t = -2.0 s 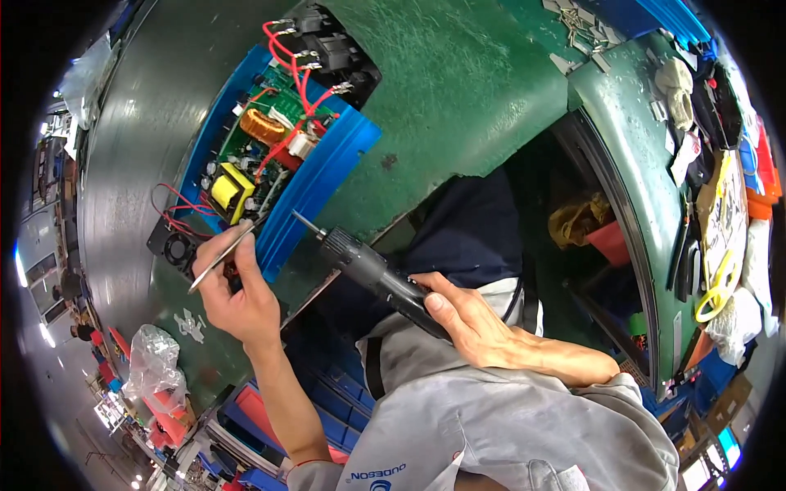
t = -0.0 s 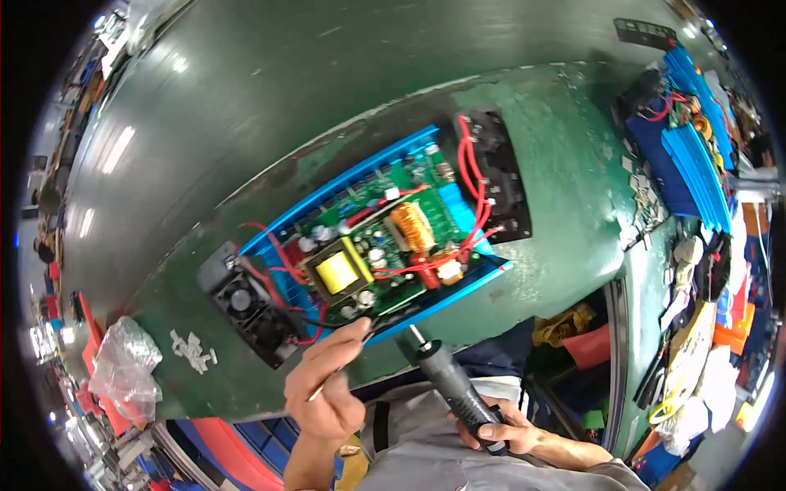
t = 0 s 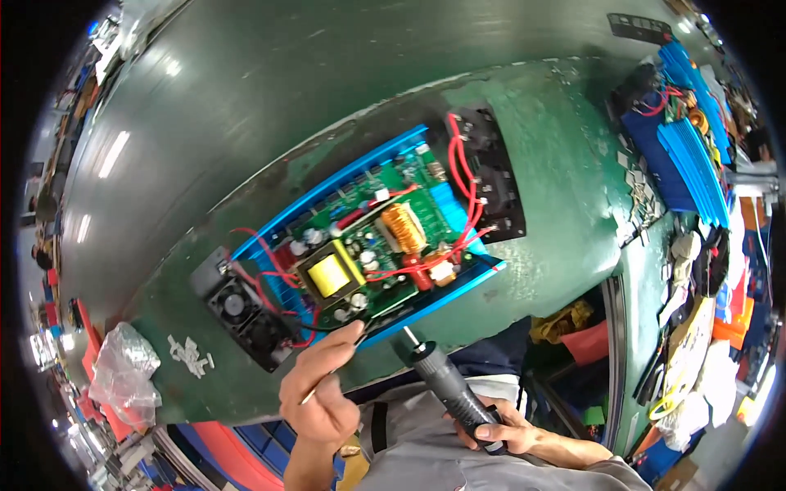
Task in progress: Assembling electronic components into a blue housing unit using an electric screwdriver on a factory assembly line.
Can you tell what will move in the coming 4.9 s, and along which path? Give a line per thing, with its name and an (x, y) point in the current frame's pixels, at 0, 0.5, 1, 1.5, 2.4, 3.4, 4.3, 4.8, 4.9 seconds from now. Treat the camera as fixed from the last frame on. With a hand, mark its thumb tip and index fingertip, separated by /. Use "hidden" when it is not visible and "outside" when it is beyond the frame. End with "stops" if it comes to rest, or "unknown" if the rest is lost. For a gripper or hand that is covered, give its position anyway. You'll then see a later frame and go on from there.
blue housing with circuit board: (366, 241) (366, 241) (353, 265) (359, 261) (376, 237) stops
black electric screwdriver: (454, 394) (442, 394) (431, 398) (450, 393) (468, 389) (475, 387) (569, 178) (581, 192) (581, 192)
metal tweezers: (334, 368) hidden hidden hidden (342, 396) hidden hidden hidden hidden
left hand: (335, 365)/(342, 346) (263, 411)/(287, 391) (306, 371)/(287, 364) (316, 368)/(303, 365) (358, 369)/(334, 352) (387, 340)/(385, 320) (233, 343)/(222, 337) (209, 342)/(204, 342) (187, 350)/(182, 351)
right hand: (474, 437)/(444, 415) (460, 438)/(441, 418) (451, 440)/(438, 422) (470, 432)/(451, 414) (502, 401)/(459, 410) (507, 377)/(450, 413) (579, 213)/(591, 187) (485, 294)/(476, 285) (494, 296)/(485, 290)

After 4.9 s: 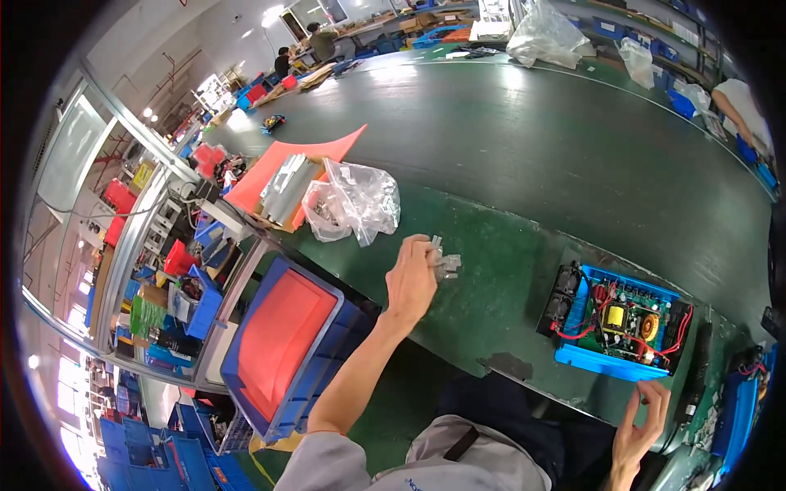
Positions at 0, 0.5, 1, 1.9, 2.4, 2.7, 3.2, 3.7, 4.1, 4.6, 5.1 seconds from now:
black electric screwdriver: (699, 371) (699, 371) (699, 371) (699, 371) (690, 373) (633, 433) (568, 426) (570, 424) (572, 427) (576, 424) (562, 428)
metal tweezers: hidden hidden hidden (574, 348) (558, 335) (566, 323) (563, 317) (562, 316) stops
small grey metal clamp plate: hidden (625, 395) (615, 391) (597, 382) (593, 350) (590, 341) hidden hidden hidden hidden hidden
left hand: (435, 260)/(432, 255) (498, 292)/(497, 284) (565, 350)/(572, 357) (578, 359)/(581, 348) (564, 337)/(568, 334) (572, 327)/(574, 323) (569, 323)/(570, 314) (570, 321)/(570, 307) (569, 321)/(571, 308) (567, 321)/(570, 311) (563, 319)/(567, 313)
right hand: (635, 398)/(637, 389) (609, 400)/(611, 395) (584, 397)/(588, 390) (601, 388)/(603, 376) (671, 406)/(695, 394) (585, 469)/(607, 458) (533, 461)/(560, 436) (531, 464)/(555, 437) (548, 456)/(548, 440) (564, 452)/(552, 437) (563, 444)/(519, 439)

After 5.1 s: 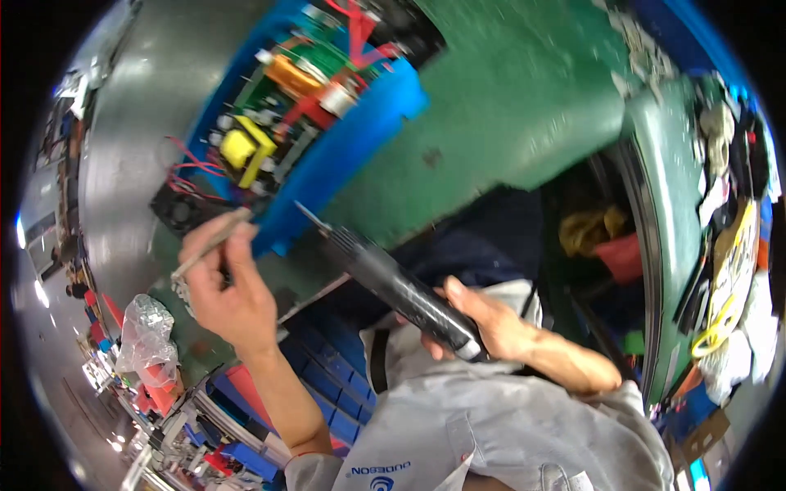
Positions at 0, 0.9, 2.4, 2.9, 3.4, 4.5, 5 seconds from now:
blue housing with circuit board: (292, 120) (292, 120) (292, 120) (292, 120) (314, 122) (358, 152) (292, 126)
black electric screwdriver: (403, 291) (412, 293) (419, 300) (442, 287) (543, 184) (564, 41) (564, 41)
metal tweezers: (215, 243) (260, 256) (308, 279) (283, 250) hidden hidden hidden
left hand: (230, 229)/(222, 222) (273, 234)/(252, 226) (286, 265)/(282, 220) (269, 214)/(247, 220) (253, 79)/(215, 115) (325, 256)/(279, 261) (281, 242)/(261, 260)
right hand: (447, 278)/(403, 321) (482, 277)/(430, 318) (463, 296)/(431, 318) (479, 294)/(449, 298) (544, 236)/(546, 203) (489, 130)/(487, 31) (417, 0)/outside

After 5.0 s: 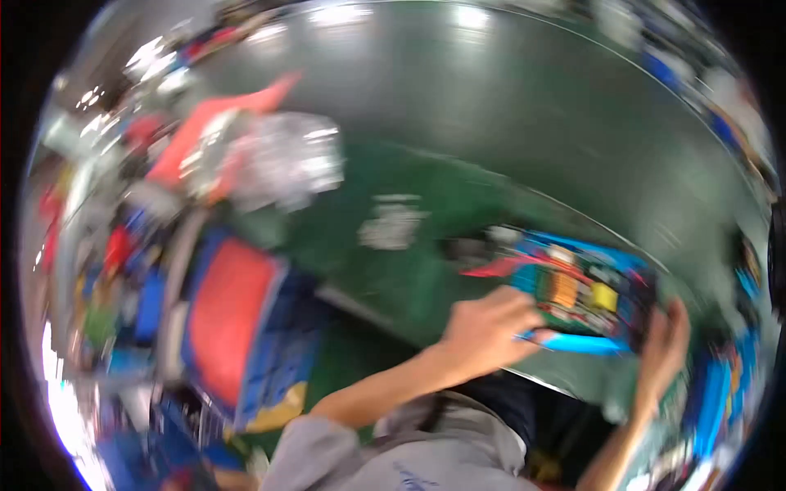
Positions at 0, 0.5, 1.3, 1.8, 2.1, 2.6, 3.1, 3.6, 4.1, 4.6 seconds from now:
black electric screwdriver: (659, 378) (659, 378) (659, 378) (659, 378) (659, 378) (659, 378) (659, 378) (659, 378) (654, 378) (569, 427)
metal tweezers: hidden hidden hidden hidden hidden (558, 340) (566, 340) (576, 344) (567, 327) (550, 326)
small grey metal clamp plate: hidden hidden (402, 213) (513, 298) (588, 361) (580, 374) (585, 371) hidden hidden hidden
left hand: (540, 336)/(521, 327) (429, 252)/(410, 233) (401, 221)/(390, 212) (535, 325)/(538, 307) (579, 365)/(584, 350) (572, 347)/(576, 344) (571, 352)/(573, 340) (577, 358)/(576, 350) (569, 336)/(570, 328) (556, 326)/(561, 325)

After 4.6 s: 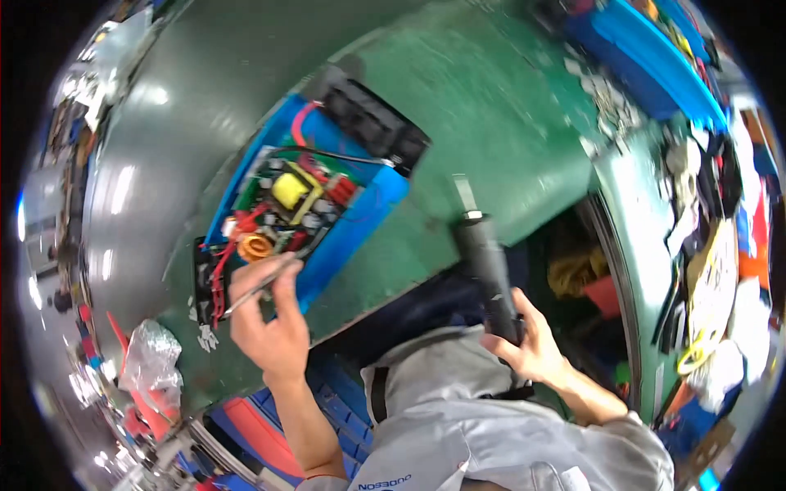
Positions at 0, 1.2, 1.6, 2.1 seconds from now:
black electric screwdriver: (491, 280) (437, 301) (465, 316) (472, 316)
metal tweezers: (264, 285) (256, 257) (324, 284) (321, 287)
left hand: (279, 268)/(277, 265) (283, 242)/(269, 234) (338, 267)/(324, 262) (341, 269)/(319, 257)
right hand: (479, 341)/(487, 309) (475, 296)/(448, 327) (509, 305)/(472, 341) (517, 299)/(470, 351)

